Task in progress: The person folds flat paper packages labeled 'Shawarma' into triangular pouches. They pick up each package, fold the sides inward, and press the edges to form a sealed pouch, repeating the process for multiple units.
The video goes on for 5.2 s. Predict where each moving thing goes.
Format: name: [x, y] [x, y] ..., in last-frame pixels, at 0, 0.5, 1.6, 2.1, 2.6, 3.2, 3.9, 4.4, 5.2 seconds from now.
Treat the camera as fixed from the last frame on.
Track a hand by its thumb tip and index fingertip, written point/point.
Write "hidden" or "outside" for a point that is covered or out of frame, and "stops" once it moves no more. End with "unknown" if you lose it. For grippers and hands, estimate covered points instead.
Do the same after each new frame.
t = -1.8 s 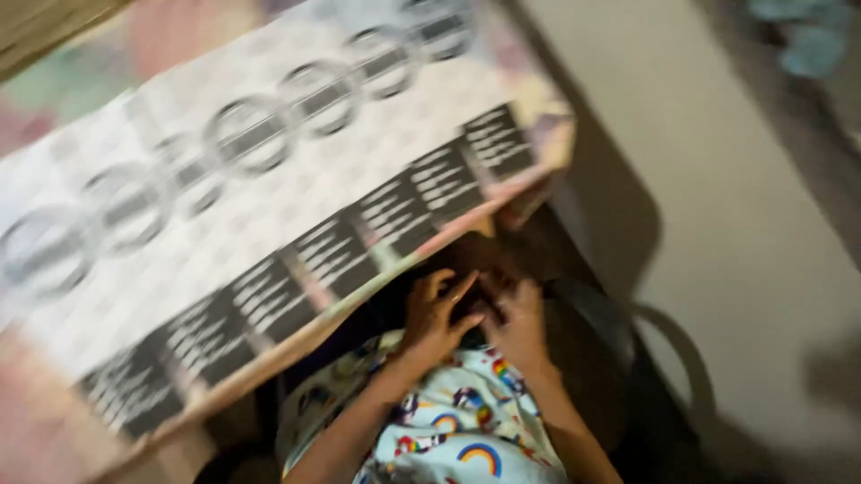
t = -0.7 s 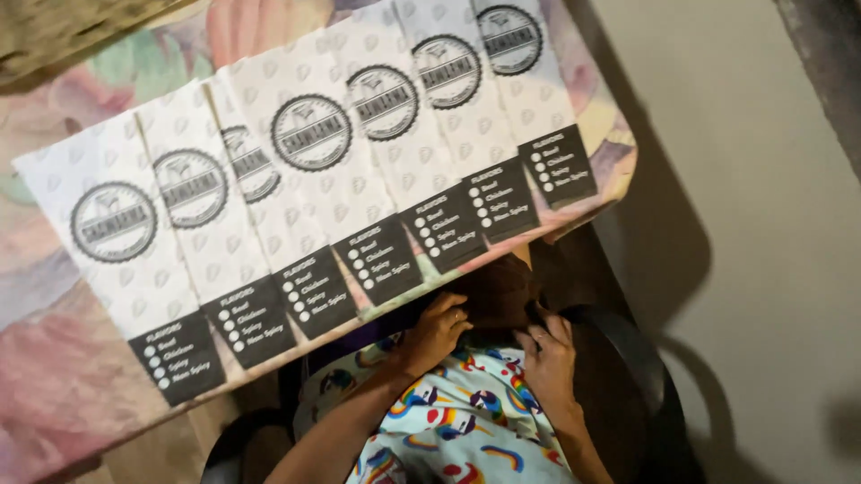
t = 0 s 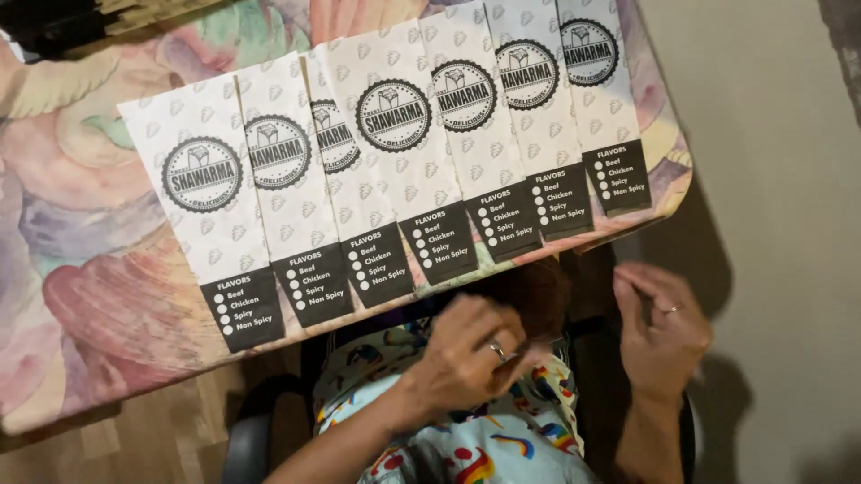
bunch of folded Shawarma pouches: [404, 164] [404, 164] [427, 153] [421, 158] [400, 160] [359, 163] [340, 172] [300, 203] [271, 174]
left hand: [547, 352]/[515, 346] [503, 257]/[486, 248] [334, 197]/[253, 173] [390, 225]/[319, 219] [394, 230]/[331, 200] [286, 206]/[231, 191] [322, 209]/[244, 185] [290, 200]/[208, 191] [261, 211]/[211, 190]
right hand: [623, 278]/[622, 271] [522, 242]/[525, 228] [569, 151]/[599, 128] [533, 152]/[588, 117] [506, 144]/[502, 127] [476, 180]/[478, 134] [391, 193]/[398, 149] [333, 228]/[349, 159] [311, 233]/[287, 151]

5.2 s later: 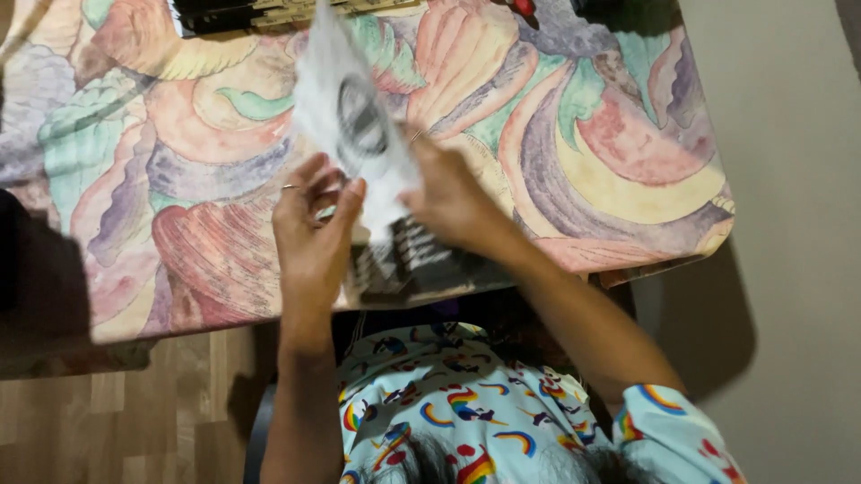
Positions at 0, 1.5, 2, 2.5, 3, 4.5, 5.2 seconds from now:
bunch of folded Shawarma pouches: [370, 155] [434, 159] [429, 170] [483, 196] [501, 218] [499, 222] [506, 238]
left hand: [366, 180]/[321, 159] [414, 159]/[396, 119] [489, 172]/[435, 122] [415, 214]/[341, 143] [443, 219]/[394, 153] [432, 216]/[393, 163] [423, 241]/[367, 170]
right hand: [397, 209]/[390, 137] [598, 162]/[591, 159] [516, 191]/[553, 162] [606, 181]/[616, 178] [718, 201]/[636, 149] [634, 243]/[641, 184] [648, 240]/[665, 227]

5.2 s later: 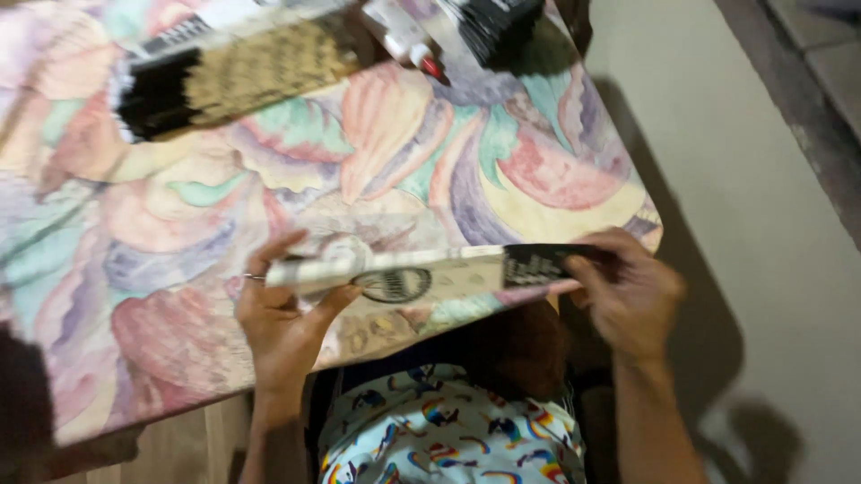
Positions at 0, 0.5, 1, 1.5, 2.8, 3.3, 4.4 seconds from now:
bunch of folded Shawarma pouches: [437, 276] [460, 333] [487, 401] outside [444, 268] [455, 167] outside
white and black Shawarma paper package: hidden [228, 3] [228, 3] [228, 3] [228, 3] [228, 3] [290, 67]
left hand: [358, 291]/[295, 234] outside [439, 435]/[484, 385] [499, 399]/[492, 393] [394, 275]/[364, 237] [216, 190]/[217, 176] [267, 181]/[267, 158]
right hand: [575, 256]/[586, 243] [574, 443]/[594, 356] [621, 301]/[602, 287] [516, 400]/[528, 401] [515, 260]/[529, 236] [545, 183]/[546, 162] [411, 128]/[422, 99]

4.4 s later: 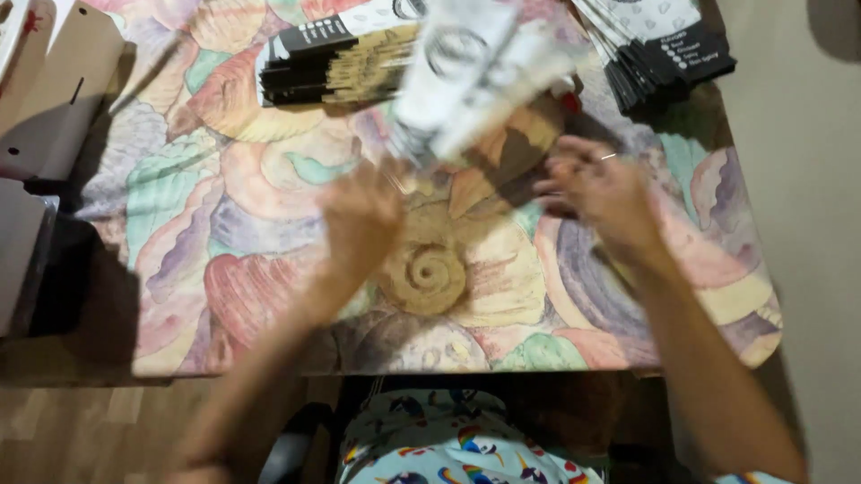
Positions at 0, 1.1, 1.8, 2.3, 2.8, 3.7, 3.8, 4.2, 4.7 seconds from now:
white and black Shawarma paper package: [504, 94] [522, 248] [558, 322] [558, 319] [559, 321] [556, 305] [556, 306] [553, 304] [553, 298]
white and black Shawarma paper package: [441, 78] [492, 191] [491, 199] stops
left hand: [383, 182]/[389, 159] [474, 264]/[479, 277] [509, 350]/[500, 338] [509, 346]/[507, 348] [517, 355]/[507, 346] [549, 392]/[552, 395] [554, 392]/[561, 377] [516, 382]/[519, 352] [412, 366]/[402, 344]
right hand: [551, 169]/[563, 140] [598, 248]/[588, 224] [609, 369]/[594, 364] [605, 358]/[603, 358] [588, 359]/[589, 357] [576, 345]/[576, 343] [575, 348]/[576, 342] [623, 365]/[635, 335] [669, 344]/[678, 328]

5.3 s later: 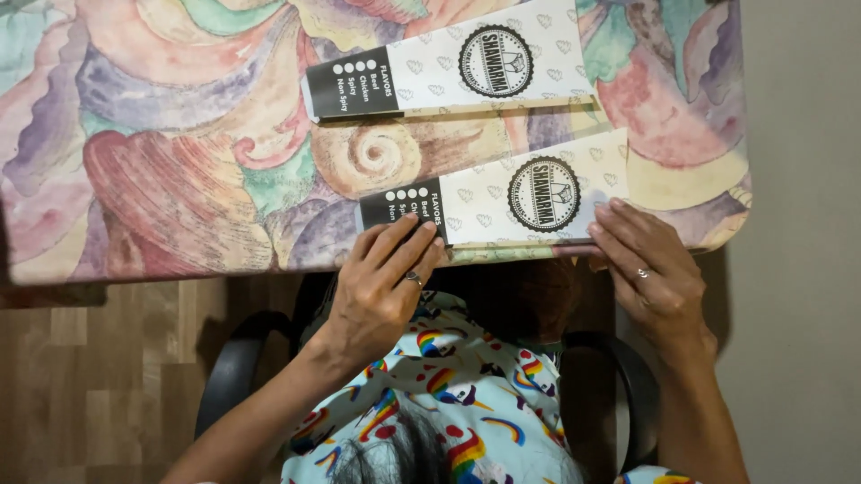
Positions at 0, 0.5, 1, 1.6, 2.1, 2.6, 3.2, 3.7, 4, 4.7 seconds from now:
left hand: [434, 262]/[442, 243] [422, 256]/[434, 239] [424, 256]/[430, 248] [420, 262]/[427, 250] [406, 256]/[410, 254] [403, 256]/[412, 252] [429, 261]/[435, 243] [431, 254]/[438, 245] [434, 258]/[435, 248] [448, 267]/[434, 255]
right hand: [597, 246]/[594, 228] [610, 241]/[593, 233] [620, 237]/[601, 235] [609, 248]/[599, 239] [606, 246]/[602, 239] [611, 240]/[605, 237] [613, 247]/[608, 236] [615, 243]/[604, 238] [571, 245]/[616, 266] [518, 241]/[567, 241]

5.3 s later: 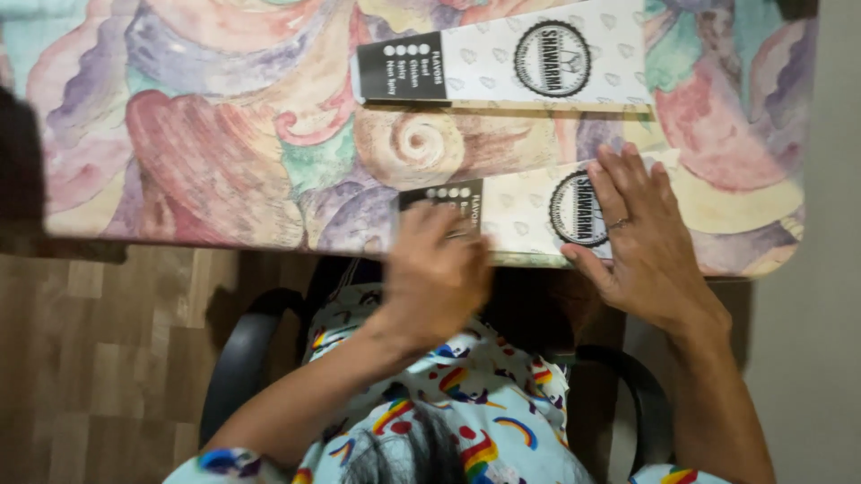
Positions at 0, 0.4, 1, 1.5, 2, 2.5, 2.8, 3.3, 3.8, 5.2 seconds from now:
white and black Shawarma paper package: [507, 62] [507, 62] [507, 62] [507, 62] [507, 62] [507, 62] [503, 64] [542, 72] [622, 192] [546, 213]
left hand: [484, 236]/[478, 250] [571, 214]/[553, 209] [443, 240]/[387, 181] [519, 229]/[533, 165] [517, 275]/[461, 155] [531, 286]/[470, 156] [466, 144]/[447, 109] [481, 67]/[488, 58] [520, 188]/[548, 171] [482, 253]/[492, 243]
right hand: [566, 249]/[593, 166] [573, 246]/[589, 166] [568, 250]/[593, 162] [567, 251]/[592, 167] [489, 308]/[537, 180] [647, 148]/[688, 106] [589, 103]/[592, 85] [660, 76]/[677, 67] [805, 258]/[851, 189] [640, 264]/[638, 254]

